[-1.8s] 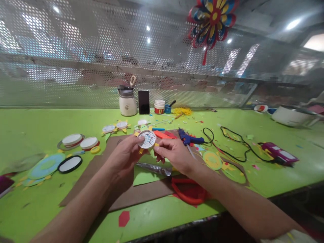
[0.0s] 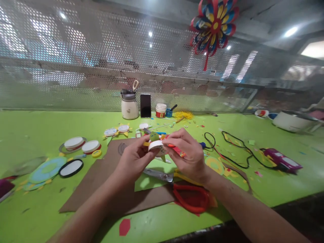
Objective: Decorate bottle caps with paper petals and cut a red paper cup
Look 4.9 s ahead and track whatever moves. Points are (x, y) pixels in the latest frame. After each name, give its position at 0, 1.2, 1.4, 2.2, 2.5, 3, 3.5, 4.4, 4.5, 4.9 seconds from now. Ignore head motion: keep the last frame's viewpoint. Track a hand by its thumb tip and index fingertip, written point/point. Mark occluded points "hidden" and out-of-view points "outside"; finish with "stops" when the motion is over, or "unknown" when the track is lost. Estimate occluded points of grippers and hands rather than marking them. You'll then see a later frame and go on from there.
white bottle cap with paper decorations: (156, 146) (158, 146) (157, 147) (158, 148) (158, 151) (157, 153) (156, 151) (164, 159) stops
left hand: (162, 150)/(159, 146) (163, 147)/(160, 147) (162, 148)/(161, 144) (161, 149)/(161, 143) (160, 148)/(161, 147) (159, 144)/(162, 150) (160, 145)/(162, 147) (169, 156)/(170, 155) stops
right hand: (166, 148)/(161, 144) (167, 147)/(161, 145) (168, 147)/(162, 147) (167, 147)/(164, 145) (163, 149)/(161, 137) (162, 149)/(161, 142) (161, 145)/(161, 144) (163, 144)/(166, 145) (164, 143)/(166, 146) (164, 144)/(167, 148)

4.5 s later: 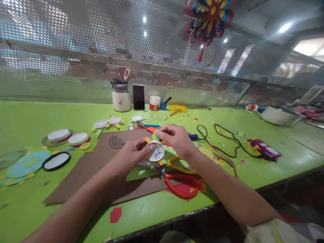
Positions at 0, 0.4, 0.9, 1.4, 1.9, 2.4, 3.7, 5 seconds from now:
white bottle cap with paper decorations: (155, 151) (155, 151) (155, 151) (155, 150) (148, 144) (149, 144) (140, 139) (144, 137)
left hand: (159, 147)/(162, 146) (159, 148)/(161, 146) (159, 148)/(162, 145) (159, 149)/(161, 144) (151, 141)/(152, 139) (152, 141)/(152, 137) (143, 136)/(144, 134) (144, 136)/(137, 136)
right hand: (154, 135)/(157, 137) (155, 135)/(158, 139) (155, 135)/(157, 139) (156, 130)/(158, 135) (153, 131)/(157, 138) (152, 132)/(157, 137) (146, 140)/(148, 149) (138, 147)/(145, 156)

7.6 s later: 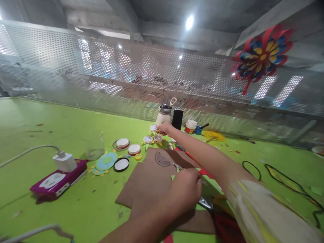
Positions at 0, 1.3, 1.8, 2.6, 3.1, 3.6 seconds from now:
white bottle cap with paper decorations: (148, 139) (145, 134) (183, 134) (202, 154) (204, 159) (203, 159)
left hand: (199, 180)/(201, 186) (201, 180)/(203, 186) (189, 161)/(191, 153) (197, 154)/(195, 150) (203, 156)/(199, 153) (204, 160)/(199, 153)
right hand: (153, 126)/(154, 127) (143, 136)/(143, 133) (192, 136)/(187, 135) (213, 162)/(208, 157) (210, 163)/(209, 168) (209, 163)/(207, 168)

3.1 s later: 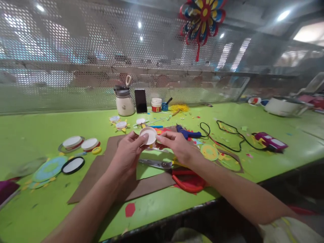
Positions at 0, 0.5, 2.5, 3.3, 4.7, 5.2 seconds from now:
white bottle cap with paper decorations: (148, 136) (148, 137) (135, 128) (110, 117) (143, 135) (130, 127)
scissors with red and yellow handles: (172, 167) (172, 167) (172, 168) (180, 155) (183, 183) (185, 157)
light green paper sheet: (153, 164) (153, 164) (153, 164) (163, 155) (161, 164) (164, 158)
left hand: (150, 134)/(149, 131) (152, 137)/(149, 131) (133, 130)/(131, 128) (107, 121)/(109, 117) (141, 137)/(141, 135) (131, 131)/(130, 129)
right hand: (155, 138)/(157, 143) (154, 138)/(157, 143) (180, 166)/(176, 162) (182, 163)/(168, 155) (198, 187)/(178, 184) (174, 166)/(174, 160)

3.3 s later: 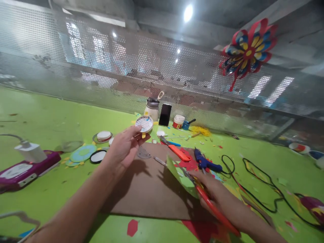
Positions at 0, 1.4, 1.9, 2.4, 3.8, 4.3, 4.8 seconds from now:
white bottle cap with paper decorations: (144, 125) (165, 148) (156, 137) (148, 129) (155, 133) stops
scissors with red and yellow handles: (196, 184) (195, 219) (205, 189) hidden (192, 184) stops
light green paper sheet: (181, 178) (175, 186) (180, 181) hidden (178, 162) stops
left hand: (142, 128)/(144, 125) (164, 151)/(164, 148) (156, 142)/(155, 139) (147, 132)/(148, 129) (155, 134)/(158, 133) stops
right hand: (199, 195)/(185, 179) (215, 235)/(191, 219) (193, 196)/(192, 187) unknown

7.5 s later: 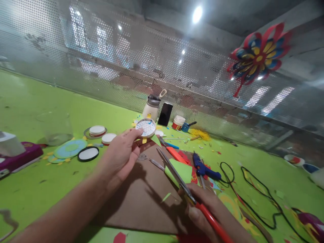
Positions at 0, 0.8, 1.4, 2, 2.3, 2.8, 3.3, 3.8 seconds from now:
scissors with red and yellow handles: (192, 200) (189, 198) stops
left hand: (146, 130)/(148, 127) (149, 132)/(148, 131) (150, 133)/(150, 131) (150, 133)/(151, 132) (150, 133)/(150, 132) (148, 133)/(147, 131) (148, 132)/(147, 132) (152, 135)/(150, 134)
right hand: (189, 208)/(180, 200) (179, 205)/(176, 191) (177, 207)/(175, 186) (176, 205)/(176, 185) (178, 205)/(177, 183) (176, 209)/(175, 186) (175, 206)/(177, 187) (177, 206)/(175, 185)

